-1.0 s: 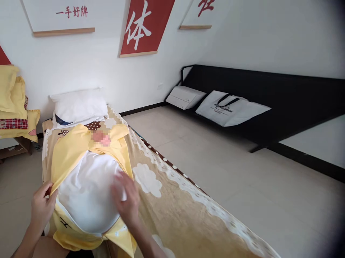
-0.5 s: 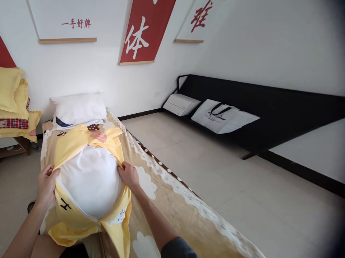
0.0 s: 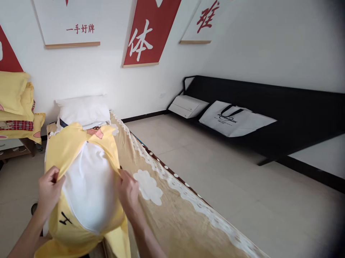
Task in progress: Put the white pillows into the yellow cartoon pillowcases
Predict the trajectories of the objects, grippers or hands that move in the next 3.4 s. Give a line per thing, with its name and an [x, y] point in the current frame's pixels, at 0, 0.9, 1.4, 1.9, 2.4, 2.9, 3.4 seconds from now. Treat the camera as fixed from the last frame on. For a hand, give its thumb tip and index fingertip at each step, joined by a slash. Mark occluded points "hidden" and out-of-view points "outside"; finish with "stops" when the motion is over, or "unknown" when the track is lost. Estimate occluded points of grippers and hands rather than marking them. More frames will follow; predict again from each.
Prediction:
yellow cartoon rabbit pillowcase: [84, 168] [104, 188] [114, 172] [122, 175] [115, 192] [108, 187] [102, 191]
white pillow: [89, 186] [107, 184] [115, 171] [114, 178] [108, 187] [108, 176] [107, 183]
left hand: [68, 173]/[62, 179] [97, 167]/[96, 159] [94, 159]/[94, 156] [111, 177]/[115, 165] [109, 177]/[109, 166] [91, 161]/[90, 159] [85, 156]/[80, 163]
right hand: [117, 177]/[111, 180] [138, 181]/[134, 175] unknown

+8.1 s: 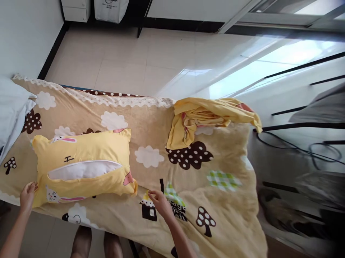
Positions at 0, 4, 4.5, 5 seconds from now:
yellow cartoon rabbit pillowcase: [85, 159] [96, 152] [97, 153] [94, 156]
right hand: [146, 191]/[148, 195] [133, 147]/[133, 148] [132, 151]/[132, 152] [130, 155]/[131, 151]

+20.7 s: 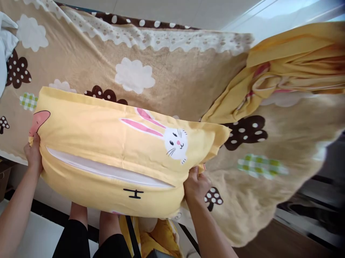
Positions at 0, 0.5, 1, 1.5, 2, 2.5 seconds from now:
yellow cartoon rabbit pillowcase: [119, 154] [121, 156] [124, 138] [122, 132] [121, 134] [117, 136]
white pillow: [111, 171] [111, 167] [114, 153] [113, 143] stops

